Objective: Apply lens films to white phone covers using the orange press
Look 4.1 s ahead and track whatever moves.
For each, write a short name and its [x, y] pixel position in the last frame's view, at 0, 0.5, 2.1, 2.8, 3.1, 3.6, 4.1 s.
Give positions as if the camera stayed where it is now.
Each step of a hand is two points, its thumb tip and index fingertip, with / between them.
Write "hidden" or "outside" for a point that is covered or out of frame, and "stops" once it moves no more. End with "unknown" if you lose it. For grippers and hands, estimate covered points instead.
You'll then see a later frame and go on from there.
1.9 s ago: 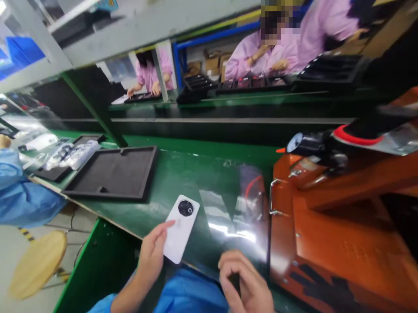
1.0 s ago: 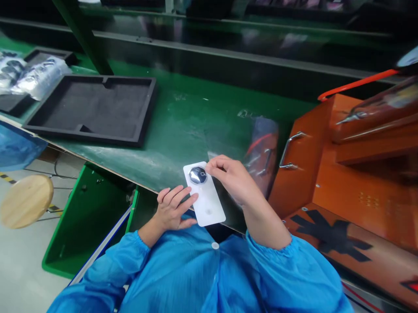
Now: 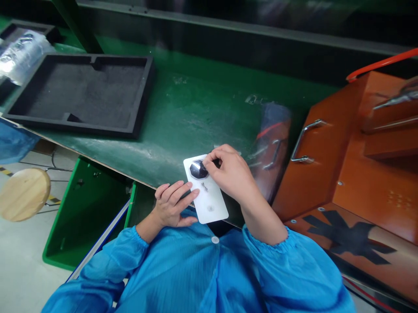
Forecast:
white phone cover: [206, 189] [205, 188] outside outside outside outside outside
left hand: [196, 221]/[198, 191] [195, 223]/[198, 191] [167, 187]/[175, 159] [184, 199]/[190, 177] [182, 196]/[189, 176] unknown

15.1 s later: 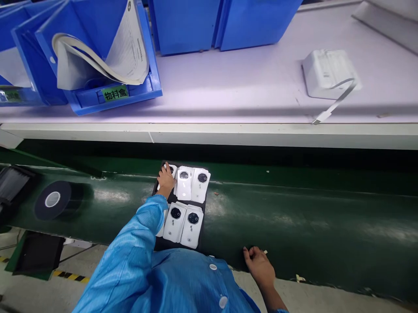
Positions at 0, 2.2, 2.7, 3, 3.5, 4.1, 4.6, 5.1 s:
white phone cover: [184, 183] [177, 176] [167, 176] [167, 177] [167, 177] [167, 177] hidden hidden
white phone cover: [201, 185] [201, 185] [201, 185] [198, 186] [198, 185] [205, 182] [168, 178] [166, 177]
left hand: [175, 178]/[166, 162] [157, 185]/[158, 178] [168, 188]/[166, 181] [177, 180]/[177, 172] [184, 188]/[183, 177] [183, 186]/[182, 176] [162, 174]/[160, 169] [166, 215]/[160, 200]
right hand: [245, 248]/[251, 257] [174, 169]/[184, 160] [170, 172]/[177, 161] [204, 179]/[211, 170] [199, 180]/[210, 172] [211, 172]/[214, 170] [201, 195]/[202, 191] [182, 214]/[184, 206]

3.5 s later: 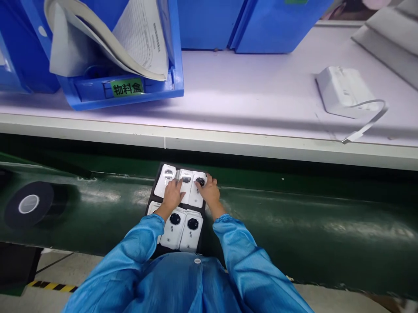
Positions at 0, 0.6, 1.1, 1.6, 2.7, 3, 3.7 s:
white phone cover: [197, 189] [205, 186] [166, 181] stops
left hand: [182, 192]/[181, 179] [183, 190]/[181, 179] [159, 176]/[158, 171] [164, 220]/[158, 204] [162, 227]/[157, 210] [169, 239]/[164, 222] [175, 235]/[168, 218]
right hand: [198, 183]/[208, 175] [211, 176]/[213, 174] [201, 199]/[201, 195] [181, 219]/[183, 210] [204, 220]/[203, 213] [192, 224]/[189, 212] [194, 226]/[194, 212]

